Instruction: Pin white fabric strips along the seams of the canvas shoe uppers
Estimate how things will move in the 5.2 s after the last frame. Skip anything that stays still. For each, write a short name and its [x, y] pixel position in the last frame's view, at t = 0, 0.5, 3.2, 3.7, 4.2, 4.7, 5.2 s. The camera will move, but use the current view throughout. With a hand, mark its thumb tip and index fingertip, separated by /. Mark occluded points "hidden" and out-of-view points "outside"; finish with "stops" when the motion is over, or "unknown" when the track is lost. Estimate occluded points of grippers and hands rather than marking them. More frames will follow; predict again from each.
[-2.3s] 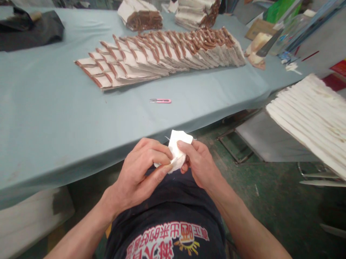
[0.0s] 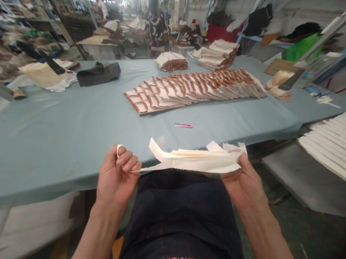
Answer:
bundle of white fabric strips: [203, 160] [203, 159] hidden [149, 167] [132, 167] [133, 164] [143, 165]
white fabric strip: [142, 170] [142, 169] [134, 153] [125, 153] [120, 146] stops
left hand: [118, 147]/[117, 155] [120, 160]/[115, 164] [127, 134]/[132, 146] [124, 127]/[124, 137] unknown
right hand: [241, 148]/[234, 148] [232, 149]/[229, 149] unknown

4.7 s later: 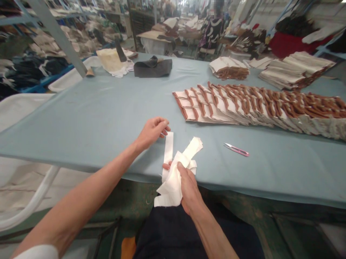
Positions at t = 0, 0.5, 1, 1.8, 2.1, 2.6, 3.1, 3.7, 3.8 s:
bundle of white fabric strips: [176, 176] [196, 188] [253, 204] [243, 212] [238, 214] [233, 225] [147, 184] [148, 174] [148, 174]
white fabric strip: [169, 153] [167, 152] [159, 143] [149, 143] [145, 144] [144, 145] [143, 148] [147, 141] [147, 141]
left hand: [168, 125]/[169, 130] [169, 162]/[173, 160] [164, 144]/[166, 143] [149, 132]/[148, 131] [153, 136]/[151, 136] [154, 130]/[154, 133] [145, 128]/[153, 135] [149, 103]/[151, 113] [144, 109]/[147, 114]
right hand: [176, 162]/[168, 164] [204, 165]/[192, 168] [273, 178]/[266, 181] [251, 184]/[246, 179] [245, 185]/[238, 182] [233, 192]/[219, 190] [151, 159]/[138, 165] [149, 157]/[139, 161] [149, 156]/[139, 162]

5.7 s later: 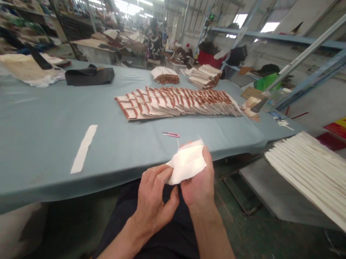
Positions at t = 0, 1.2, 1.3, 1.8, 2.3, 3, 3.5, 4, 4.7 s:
bundle of white fabric strips: [187, 163] [182, 166] [182, 167] [181, 167] [180, 165] [171, 171] [160, 179] [159, 180] [167, 171]
left hand: [167, 183]/[171, 171] [158, 180]/[164, 178] [157, 182]/[163, 180] [171, 179]/[174, 178] [165, 177]/[168, 181] [163, 178]/[156, 185] [156, 181]/[151, 186] [151, 183]/[148, 187] [154, 177]/[151, 181]

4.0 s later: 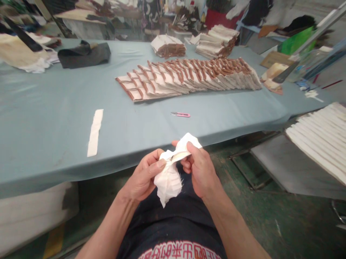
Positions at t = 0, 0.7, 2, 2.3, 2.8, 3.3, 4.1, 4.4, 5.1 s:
bundle of white fabric strips: [176, 158] [183, 149] [186, 152] [186, 146] [187, 150] [203, 176] [242, 185] [242, 158] [241, 103]
frayed white fabric strip: hidden hidden hidden hidden hidden hidden [154, 159] [150, 153] [194, 134]
left hand: [169, 161]/[165, 165] [172, 155]/[167, 160] [154, 134]/[162, 138] [161, 134]/[167, 135] [160, 139]/[167, 139] [150, 135]/[155, 142] [138, 132]/[138, 144] [143, 135]/[141, 146] [205, 128]/[200, 138]
right hand: [186, 141]/[173, 144] [192, 140]/[179, 144] [204, 148]/[197, 145] [204, 143]/[199, 142] [203, 145]/[198, 144] [193, 181]/[179, 173] [255, 163]/[246, 170] [262, 136]/[250, 142] [247, 89]/[246, 91]

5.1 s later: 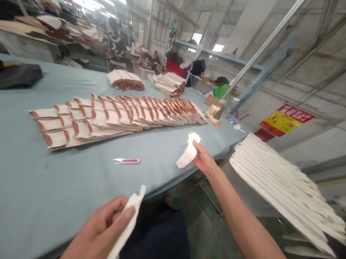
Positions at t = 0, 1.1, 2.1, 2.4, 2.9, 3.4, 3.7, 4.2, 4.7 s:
frayed white fabric strip: [130, 216] [177, 166] [158, 195] [167, 181] [170, 177] [141, 229] outside outside outside
left hand: [145, 203]/[143, 215] [176, 169]/[174, 163] [176, 169]/[173, 161] [178, 163]/[173, 159] [176, 165]/[167, 178] [149, 205]/[147, 217] [115, 255]/outside outside outside
right hand: [192, 139]/[192, 140] [191, 145]/[192, 145] [211, 141]/[207, 140] [212, 139]/[207, 140] [221, 144]/[222, 144] [169, 216]/[158, 205] outside/[116, 256] outside outside

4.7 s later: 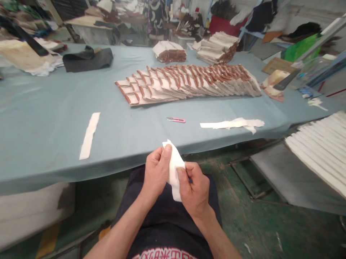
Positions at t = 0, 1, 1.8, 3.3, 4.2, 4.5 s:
frayed white fabric strip: [174, 167] [163, 172] [154, 194] [127, 202] hidden hidden
white fabric strip: hidden [183, 186] [196, 201] [226, 203] [85, 103] [107, 136]
left hand: [172, 144]/[169, 162] [172, 151]/[167, 166] [164, 175]/[147, 188] [137, 184]/[121, 196] unknown
right hand: [179, 167]/[178, 171] [178, 171]/[182, 183] [188, 193]/[199, 205] [208, 185]/[212, 195] [81, 103]/[89, 101] [104, 135]/[110, 132]

